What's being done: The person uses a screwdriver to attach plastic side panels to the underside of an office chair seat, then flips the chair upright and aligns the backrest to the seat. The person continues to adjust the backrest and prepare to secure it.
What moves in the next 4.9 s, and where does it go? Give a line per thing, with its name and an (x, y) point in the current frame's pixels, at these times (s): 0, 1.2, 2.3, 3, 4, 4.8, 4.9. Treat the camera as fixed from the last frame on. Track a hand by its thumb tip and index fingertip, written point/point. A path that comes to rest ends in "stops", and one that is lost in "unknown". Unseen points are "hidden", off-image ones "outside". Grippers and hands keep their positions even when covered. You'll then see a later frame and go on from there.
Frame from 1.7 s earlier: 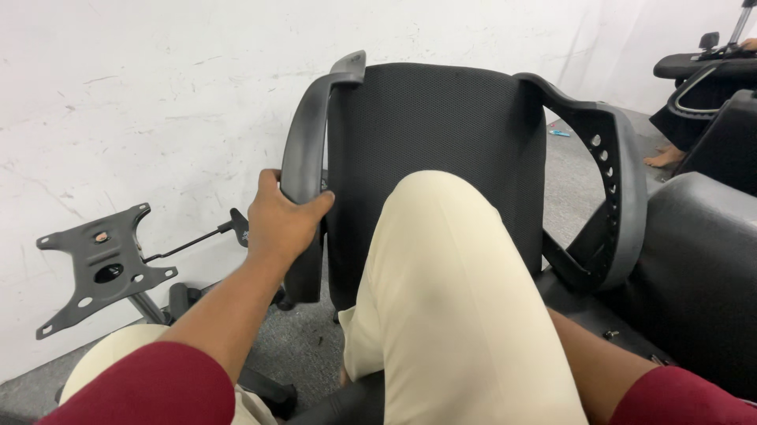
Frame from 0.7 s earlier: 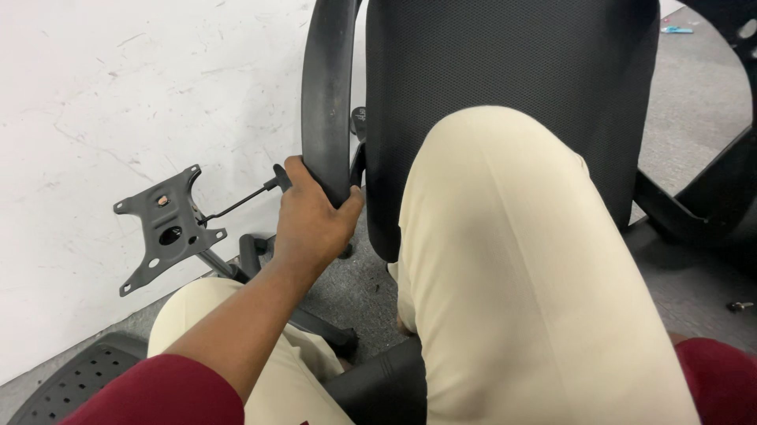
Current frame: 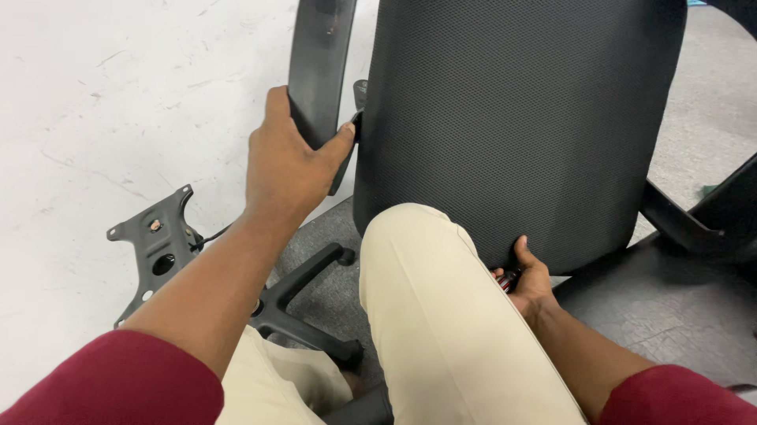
black office chair seat with armrests: (515, 106) (469, 93) (423, 123) (405, 131) (393, 123) (411, 111) (423, 107)
red and black screwdriver: (506, 280) (547, 198) (534, 246) (544, 238) (557, 230) (591, 205) (603, 203)
left hand: (348, 131)/(307, 110) (325, 107)/(294, 101) (271, 128)/(251, 132) (442, 181)/(425, 155) (380, 235)/(402, 189) (310, 210)/(286, 184) (307, 208)/(281, 183)
right hand: (524, 238)/(503, 267) (528, 118)/(529, 153) (471, 182)/(480, 201) (484, 181)/(489, 174) (500, 146)/(513, 155) (532, 119)/(554, 96) (554, 116)/(587, 85)

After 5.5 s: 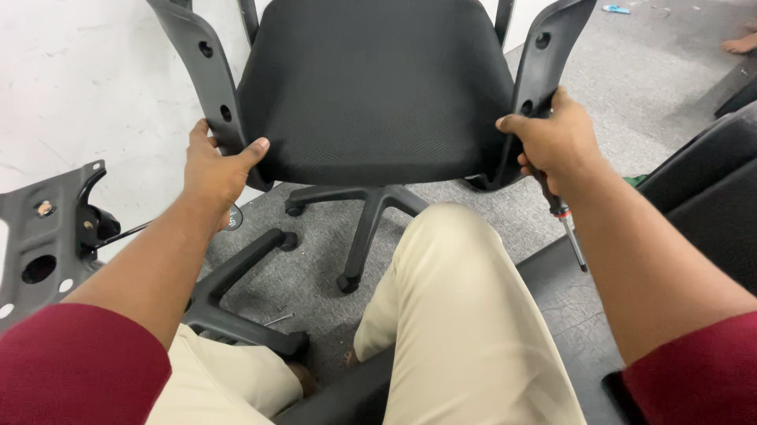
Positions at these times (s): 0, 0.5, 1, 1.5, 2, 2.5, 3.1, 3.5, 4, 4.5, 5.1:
black office chair seat with armrests: (376, 80) (387, 83) (425, 76) stops
red and black screwdriver: (558, 208) (550, 219) (429, 206) (154, 306) outside outside outside outside outside (120, 240) (378, 87)
left hand: (264, 145)/(202, 123) (296, 158)/(251, 149) (299, 218)/(239, 194) (243, 343)/(248, 313) outside/(37, 419) outside outside outside outside outside (2, 84)/(6, 76)
right hand: (503, 124)/(532, 110) (502, 128)/(548, 107) (332, 133)/(345, 140) outside/(38, 259) outside outside outside outside outside (57, 188)/(69, 203) (340, 95)/(364, 64)

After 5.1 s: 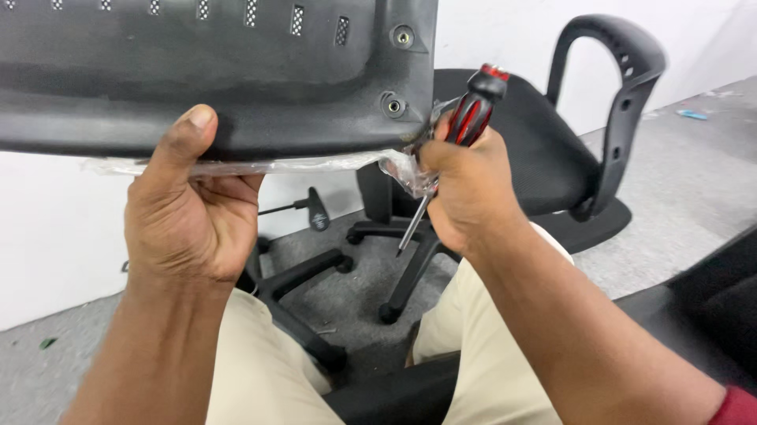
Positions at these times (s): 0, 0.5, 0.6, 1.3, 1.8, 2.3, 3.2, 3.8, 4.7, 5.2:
black office chair seat with armrests: (515, 142) (515, 142) (515, 142) (515, 142) (515, 142) (515, 142) (515, 142) (515, 142) (505, 158) (512, 149)
black perforated chair backrest: (201, 41) (386, 20) (405, 25) (463, 36) (464, 43) (456, 47) (464, 76) (461, 75) (456, 74) (439, 76)
red and black screwdriver: (453, 151) (551, 168) (569, 162) (606, 145) (589, 144) (559, 136) (566, 162) (572, 170) (614, 171) (601, 174)
left hand: (207, 120)/(207, 114) (421, 89)/(409, 79) (448, 105)/(430, 81) (476, 78)/(474, 72) (427, 47)/(426, 46) (429, 72)/(427, 64) (443, 133)/(451, 124) (448, 139)/(457, 137) (404, 136)/(406, 133) (389, 141)/(385, 134)
right hand: (419, 153)/(445, 133) (564, 125)/(544, 124) (559, 114)/(550, 114) (623, 93)/(603, 96) (591, 106)/(590, 111) (558, 111)/(564, 119) (554, 137)/(566, 139) (563, 149)/(568, 149) (601, 149)/(602, 156) (576, 154)/(588, 163)

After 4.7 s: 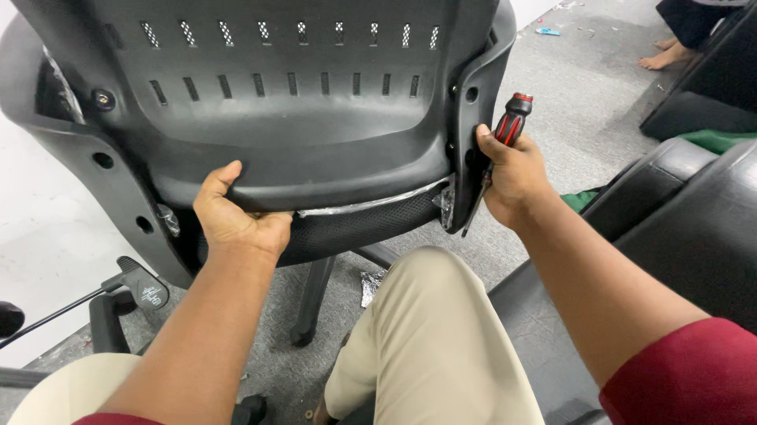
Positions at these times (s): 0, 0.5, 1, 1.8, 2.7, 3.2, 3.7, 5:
black office chair seat with armrests: (337, 230) (318, 250) (296, 263) (285, 272) (217, 279) (194, 288) (210, 288) (224, 287)
black perforated chair backrest: (284, 65) (255, 74) (221, 70) (202, 81) (212, 73) (215, 91) (202, 103) (208, 104)
red and black screwdriver: (497, 153) (484, 165) (467, 174) (466, 135) stops
left hand: (235, 165)/(245, 153) (205, 185)/(209, 165) (192, 201)/(198, 177) (174, 223)/(186, 201) (261, 202)/(251, 200) (257, 220)/(226, 217) (265, 272)/(283, 284) (308, 217)/(365, 248)
right hand: (479, 131)/(482, 138) (454, 145)/(468, 155) (436, 157)/(456, 167) (428, 128)/(421, 112) (424, 139)/(421, 114) (425, 132)/(420, 109) (432, 129)/(420, 103) (439, 133)/(423, 119)

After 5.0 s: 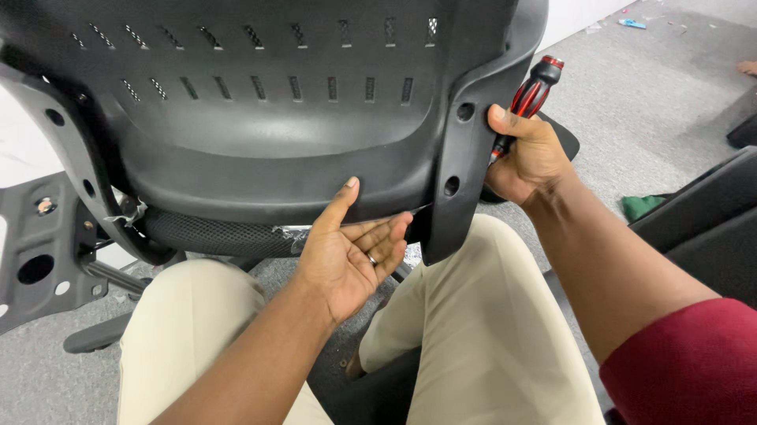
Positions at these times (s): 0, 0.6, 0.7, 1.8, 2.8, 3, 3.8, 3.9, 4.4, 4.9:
black office chair seat with armrests: (266, 236) (265, 231) (270, 229) (277, 200) (266, 186) stops
black perforated chair backrest: (266, 59) (251, 37) (263, 20) (291, 28) stops
red and black screwdriver: (520, 112) (537, 89) (547, 88) (560, 140) (620, 222) (647, 240) (633, 230) (631, 232) (630, 228) (573, 207)
metal bolt: hidden hidden hidden hidden hidden hidden hidden hidden (727, 335) (606, 257)
left hand: (350, 179)/(400, 218) (400, 168)/(424, 198) (413, 164)/(428, 192) (431, 125)/(445, 170) (617, 259)/(614, 287) (646, 274)/(643, 301) (640, 267)/(634, 283) (639, 268)/(632, 283) (645, 268)/(640, 283) (616, 270)/(610, 253)
right hand: (490, 106)/(474, 93) (499, 84)/(480, 76) (506, 75)/(482, 74) (521, 97)/(506, 124) (618, 261)/(597, 271) (682, 316)/(675, 310) (702, 364)/(704, 345) (699, 367)/(700, 350) (733, 337)/(737, 325) (611, 254)/(608, 237)

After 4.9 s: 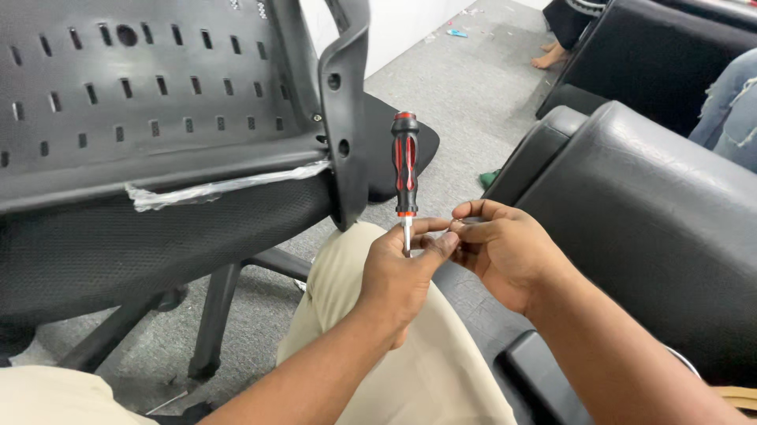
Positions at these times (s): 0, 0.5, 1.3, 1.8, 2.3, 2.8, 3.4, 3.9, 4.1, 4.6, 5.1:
black perforated chair backrest: (128, 53) (128, 53) (128, 53) (128, 53) (128, 53) (128, 53) (128, 53) (128, 53) (138, 55) (124, 39) (104, 21)
red and black screwdriver: (407, 189) (353, 185) (345, 240) (399, 253) (495, 342) (487, 350) (472, 317) stops
metal bolt: (454, 228) (425, 214) (430, 181) (434, 204) (472, 280) (441, 255) (393, 219) (356, 219) (333, 216) hidden hidden
left hand: (456, 235)/(454, 223) (427, 228)/(420, 234) (337, 268)/(328, 295) (382, 245)/(358, 294) (436, 289)/(436, 296) (417, 291)/(429, 297) (329, 186)/(345, 200) (236, 204)/(267, 201) (96, 134)/(158, 138) (156, 172)/(171, 166) (152, 195)/(200, 191)
right hand: (457, 224)/(453, 212) (436, 220)/(431, 216) (441, 175)/(433, 182) (450, 194)/(437, 201) (470, 260)/(477, 282) (488, 259)/(496, 268) (407, 202)/(399, 208) (349, 185)/(341, 197) (321, 171)/(312, 193) (285, 151)/(282, 188) (286, 163)/(294, 181)

